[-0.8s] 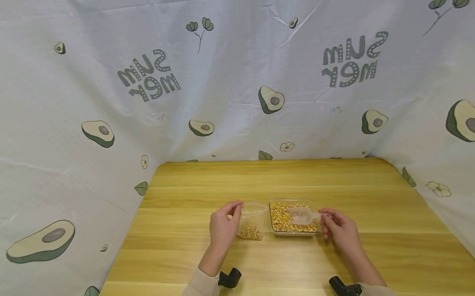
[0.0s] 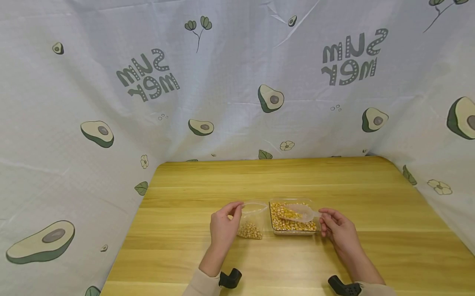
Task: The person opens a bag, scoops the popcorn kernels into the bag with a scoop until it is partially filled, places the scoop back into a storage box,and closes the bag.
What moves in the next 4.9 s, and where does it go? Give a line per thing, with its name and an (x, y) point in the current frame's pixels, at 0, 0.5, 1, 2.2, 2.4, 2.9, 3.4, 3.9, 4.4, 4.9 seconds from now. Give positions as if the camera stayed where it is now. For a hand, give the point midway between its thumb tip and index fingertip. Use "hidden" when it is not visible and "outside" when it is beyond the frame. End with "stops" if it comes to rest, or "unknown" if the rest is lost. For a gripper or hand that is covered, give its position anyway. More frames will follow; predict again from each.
translucent plastic scoop: (300, 214) (299, 213) (299, 213) (287, 204) (283, 203) (278, 203) (274, 204) stops
right hand: (330, 214) (330, 214) (333, 213) (324, 202) (320, 201) (313, 199) (308, 198) (306, 197) stops

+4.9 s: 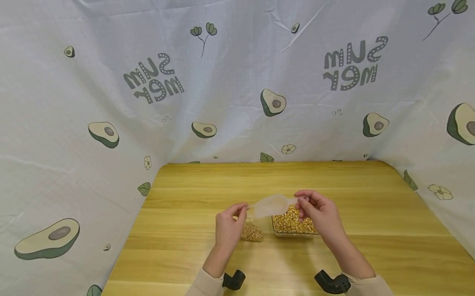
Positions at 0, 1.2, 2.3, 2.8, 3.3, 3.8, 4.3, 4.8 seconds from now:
translucent plastic scoop: (272, 206) (292, 204) (307, 217) (315, 218) (309, 219) (304, 220) stops
right hand: (306, 199) (329, 204) (341, 214) (349, 213) (339, 215) (331, 218) stops

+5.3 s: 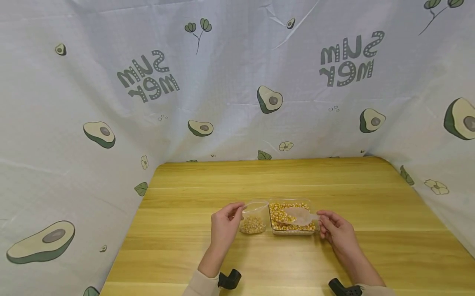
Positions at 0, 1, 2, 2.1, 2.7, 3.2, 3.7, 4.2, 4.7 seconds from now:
translucent plastic scoop: (298, 216) (299, 214) (297, 207) (295, 206) (289, 204) (281, 201) (273, 201) (270, 201) (269, 201)
right hand: (327, 216) (333, 214) (331, 207) (330, 206) (324, 201) (315, 198) (308, 196) (306, 194) (303, 192)

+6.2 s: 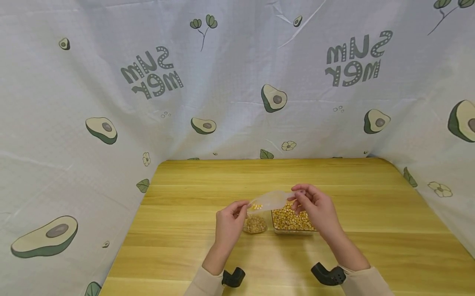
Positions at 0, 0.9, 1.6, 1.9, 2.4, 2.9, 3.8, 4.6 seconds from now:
translucent plastic scoop: (272, 201) (273, 202) (299, 201) (302, 204) (310, 209) (311, 211) (315, 214) (303, 217)
right hand: (303, 192) (307, 196) (333, 200) (337, 203) (344, 209) (343, 209) (344, 208) (330, 215)

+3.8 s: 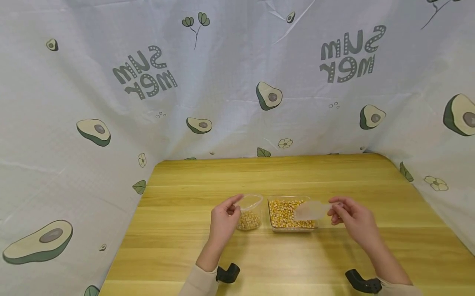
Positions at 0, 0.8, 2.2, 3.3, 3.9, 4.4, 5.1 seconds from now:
translucent plastic scoop: (312, 211) (301, 214) (297, 212) (296, 208) (292, 203) (282, 199) (267, 197)
right hand: (341, 204) (328, 212) (327, 211) (330, 209) (327, 203) (317, 196) (300, 192)

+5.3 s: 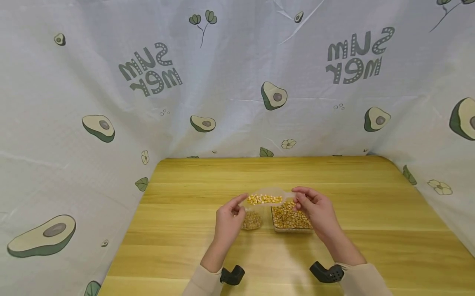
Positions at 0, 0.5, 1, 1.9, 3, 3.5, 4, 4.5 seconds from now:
translucent plastic scoop: (269, 197) (268, 198) (267, 198) (267, 198) (289, 200) (303, 203) (311, 206) (315, 207)
right hand: (303, 193) (300, 192) (299, 190) (298, 190) (324, 197) (338, 202) (345, 205) (348, 205)

